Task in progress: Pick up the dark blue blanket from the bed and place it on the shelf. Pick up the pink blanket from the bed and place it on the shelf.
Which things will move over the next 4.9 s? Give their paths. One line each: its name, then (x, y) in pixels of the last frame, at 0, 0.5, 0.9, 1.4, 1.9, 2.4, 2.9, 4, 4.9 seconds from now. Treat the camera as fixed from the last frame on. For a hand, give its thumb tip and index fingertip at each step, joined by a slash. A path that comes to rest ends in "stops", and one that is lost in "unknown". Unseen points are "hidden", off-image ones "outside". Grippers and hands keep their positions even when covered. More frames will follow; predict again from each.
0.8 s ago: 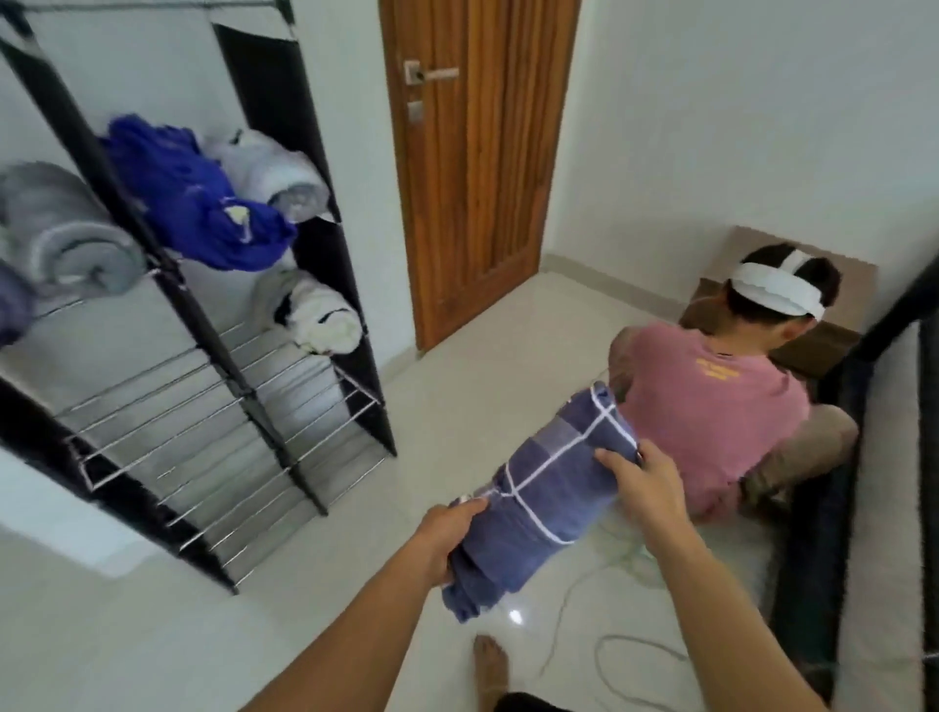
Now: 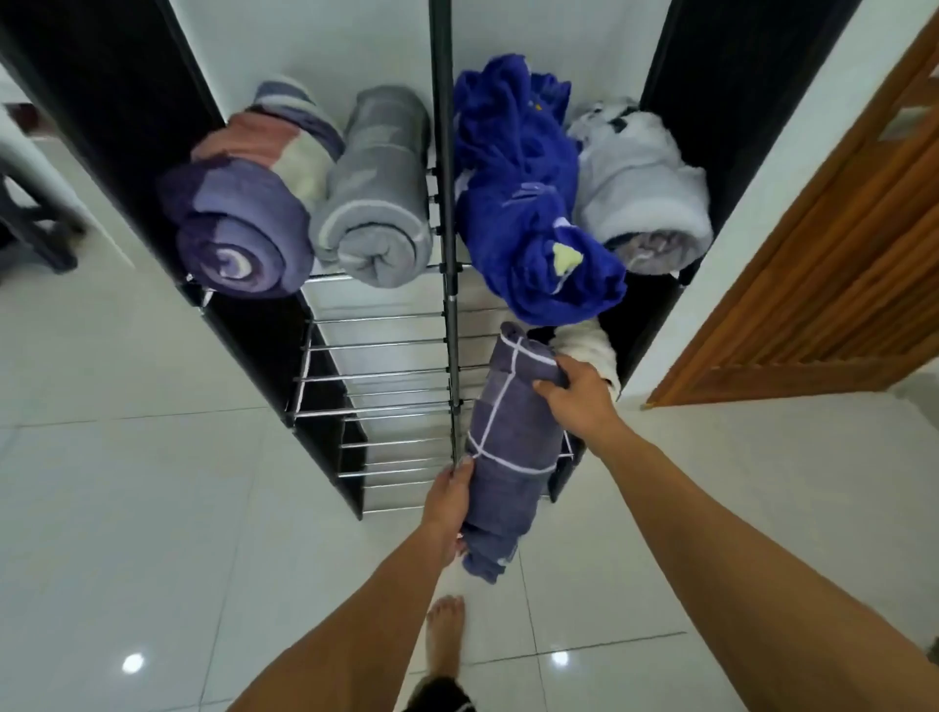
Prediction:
dark blue rolled blanket with white lines: (512, 448) (498, 371) (496, 372) (500, 381) stops
left hand: (474, 461)/(487, 472) (498, 398)/(478, 386) (499, 399)/(493, 374) (507, 470)/(489, 458) outside unknown

